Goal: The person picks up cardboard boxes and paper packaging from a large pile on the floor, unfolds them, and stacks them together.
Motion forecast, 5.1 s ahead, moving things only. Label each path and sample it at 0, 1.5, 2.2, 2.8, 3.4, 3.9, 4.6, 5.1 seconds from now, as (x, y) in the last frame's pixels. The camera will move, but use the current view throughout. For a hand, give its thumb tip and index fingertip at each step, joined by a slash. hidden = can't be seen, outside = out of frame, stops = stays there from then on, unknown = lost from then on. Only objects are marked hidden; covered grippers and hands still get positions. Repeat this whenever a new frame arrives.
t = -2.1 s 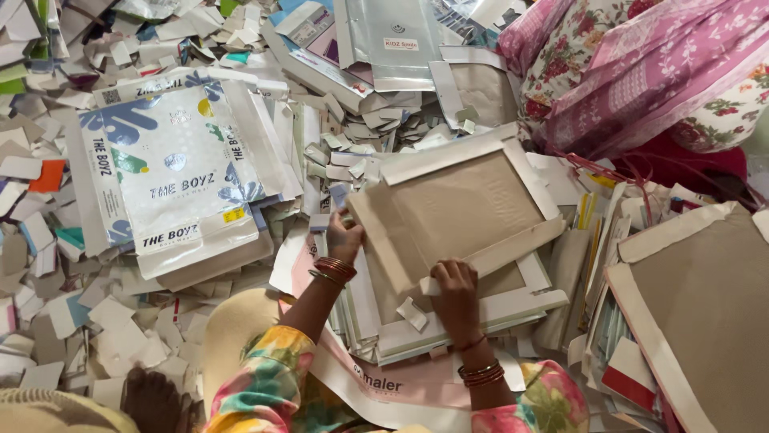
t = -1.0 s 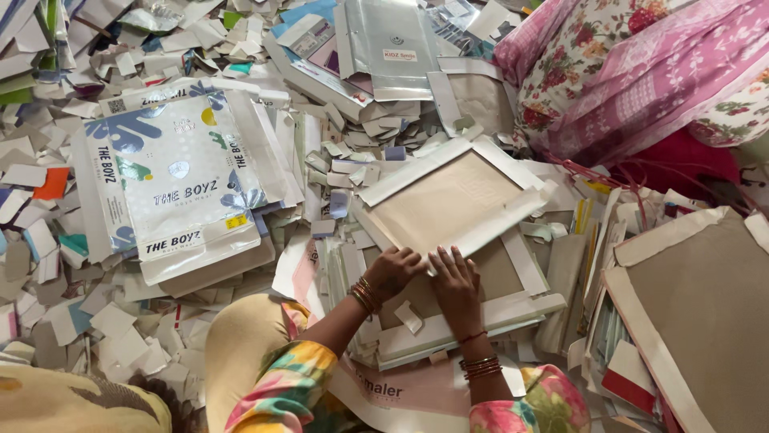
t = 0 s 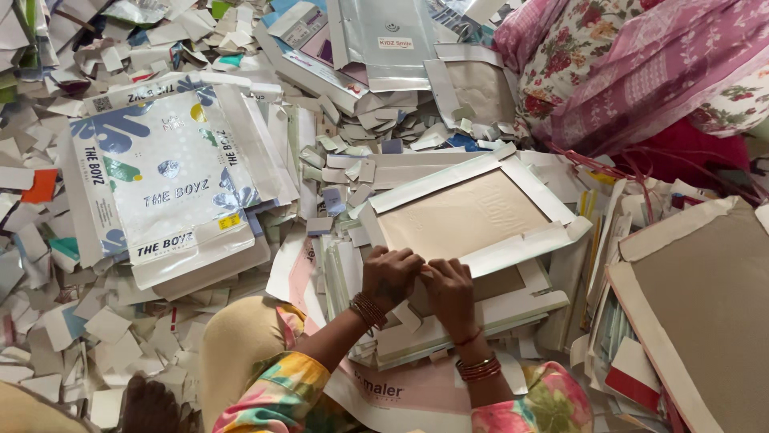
mint green Little Cheeks carton: (466, 219) (402, 172) (437, 225) (426, 211) (370, 214) (442, 218) (387, 182) (427, 213)
left hand: (422, 264)/(417, 266) (436, 271)/(443, 261) (446, 289)/(449, 294) (429, 266)/(431, 276) (428, 270)/(432, 287) (434, 280)/(431, 292) (382, 231)/(388, 232) (345, 262)/(354, 252)
right hand: (422, 273)/(423, 268) (474, 282)/(462, 273) (437, 293)/(436, 298) (426, 292)/(432, 278) (428, 287)/(429, 280) (411, 318)/(416, 306) (404, 345)/(406, 335) (510, 265)/(548, 251)

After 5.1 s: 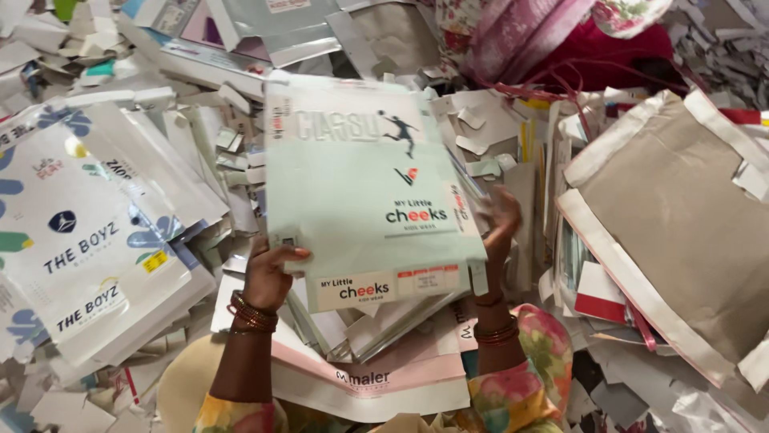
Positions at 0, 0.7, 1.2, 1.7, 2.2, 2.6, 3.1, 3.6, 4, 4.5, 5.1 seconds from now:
mint green Little Cheeks carton: (370, 190) (334, 154) (383, 209) (409, 231) (417, 151) (391, 166) (356, 172) (339, 157) (339, 184) (393, 186) (345, 190)
left hand: (300, 265)/(306, 254) (336, 244)/(335, 234) (335, 259)/(344, 246) (262, 249)/(284, 220) (328, 221)/(285, 194) (312, 237)/(325, 240) (322, 228)/(310, 219) (361, 237)/(360, 234) (375, 245)/(377, 255) (388, 252)/(394, 257) (377, 240)/(379, 258)
right hand: (461, 221)/(495, 196) (398, 256)/(396, 245) (397, 248)/(427, 210) (495, 221)/(497, 208) (539, 216)/(541, 196) (518, 225)/(515, 211) (427, 261)/(427, 236) (384, 266)/(380, 274) (373, 275)/(369, 285) (383, 272)/(379, 277) (378, 273)/(387, 276)

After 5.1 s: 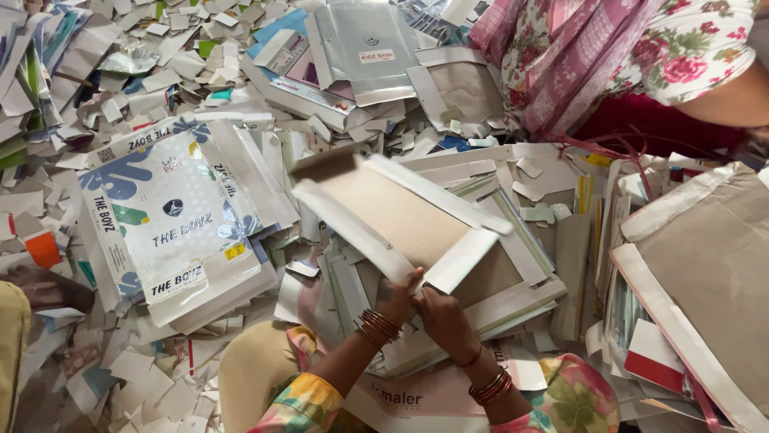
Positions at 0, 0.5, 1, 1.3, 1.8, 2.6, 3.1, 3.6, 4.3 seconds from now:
mint green Little Cheeks carton: (396, 216) (406, 222) (426, 224) (442, 241) (366, 184) (427, 198) (461, 185) (454, 164) (424, 155)
left hand: (419, 269)/(418, 286) (416, 270)/(416, 283) (419, 275)/(421, 281) (402, 265)/(399, 288) (345, 230)/(351, 232) (370, 249)/(346, 224) (343, 248)/(345, 251) (352, 246)/(356, 240) (311, 212)/(324, 212)
right hand: (416, 300)/(424, 305) (413, 317)/(414, 309) (408, 321)/(421, 328) (399, 326)/(416, 334) (447, 290)/(471, 263) (481, 272)/(505, 248) (544, 278)/(535, 276) (529, 268)/(524, 266) (541, 284)/(526, 276)

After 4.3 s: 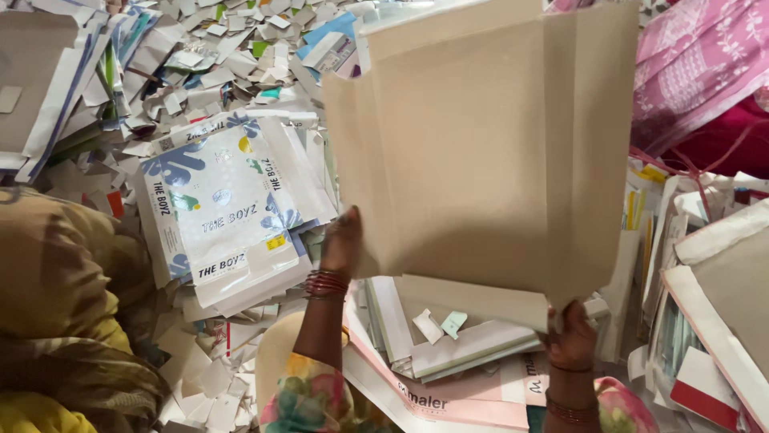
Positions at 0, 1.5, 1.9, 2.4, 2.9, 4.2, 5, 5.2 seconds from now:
mint green Little Cheeks carton: (475, 156) (401, 207) (411, 210) (538, 174) (441, 210) (463, 221) (521, 244) (486, 219)
left hand: (357, 200)/(369, 203) (451, 260)/(449, 263) (485, 299)/(484, 289) (485, 319)/(490, 312) (486, 327)/(487, 312) (469, 288)/(470, 309) (483, 300)/(479, 311) (478, 291)/(469, 311)
right hand: (582, 303)/(567, 292) (494, 303)/(503, 279) (512, 312)/(519, 304) (635, 349)/(618, 335) (544, 318)/(540, 305) (465, 304)/(455, 309) (473, 316)/(466, 315) (461, 314)/(464, 309)

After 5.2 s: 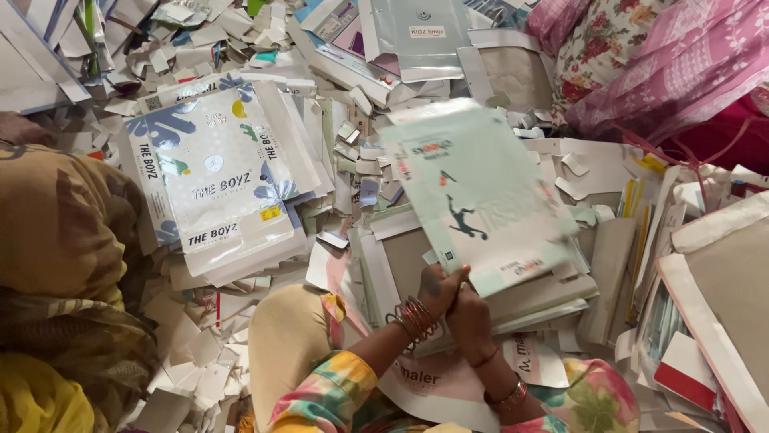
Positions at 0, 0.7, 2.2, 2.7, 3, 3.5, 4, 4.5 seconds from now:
mint green Little Cheeks carton: (478, 198) (510, 192) (517, 277) (511, 272) (495, 273) (473, 205) (203, 170) (188, 160)
brown-backed carton with white and mint flaps: (421, 265) (421, 265) (421, 265) (421, 265) (421, 265) (421, 265) (421, 265) (452, 262)
left hand: (469, 270)/(460, 290) (439, 265)/(450, 261) (380, 246)/(403, 225) (381, 216)/(381, 193) (367, 223)/(359, 197) (327, 198)/(320, 183) (233, 240)/(206, 243) (357, 227)/(354, 216)
right hand: (452, 293)/(454, 288) (594, 279)/(578, 264) (625, 301)/(627, 279) (650, 282)/(628, 282) (615, 296)/(629, 270) (612, 263)/(649, 244) (545, 268)/(552, 251) (463, 315)/(466, 288)

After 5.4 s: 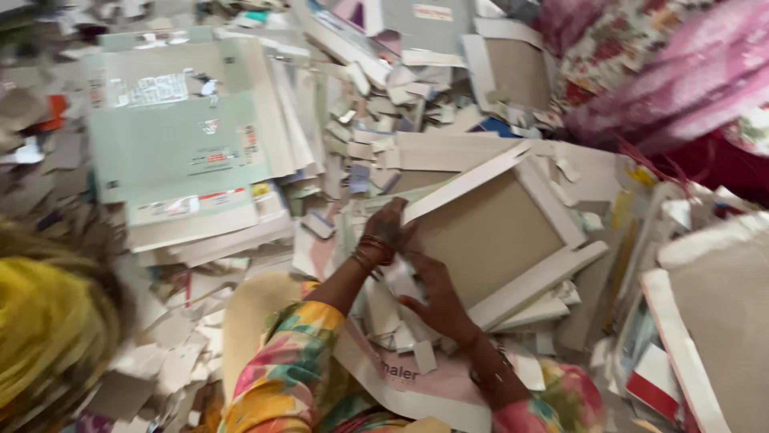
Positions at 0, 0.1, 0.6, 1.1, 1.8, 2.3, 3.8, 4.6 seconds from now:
brown-backed carton with white and mint flaps: (493, 243) (482, 222) (447, 125) (492, 144) (406, 128) (526, 162) (523, 140) (376, 131)
left hand: (416, 218)/(404, 201) (412, 205)/(402, 195) (398, 214)/(395, 199) (424, 228)/(426, 223) (349, 192)/(363, 182) (403, 238)/(405, 229) (427, 271)/(434, 215) (386, 191)/(371, 178)
right hand: (405, 298)/(412, 257) (414, 301)/(424, 258) (500, 286)/(514, 281) (437, 265)/(454, 249) (438, 333)/(426, 307) (487, 268)/(493, 246) (468, 250)/(465, 246) (457, 254)/(454, 245)

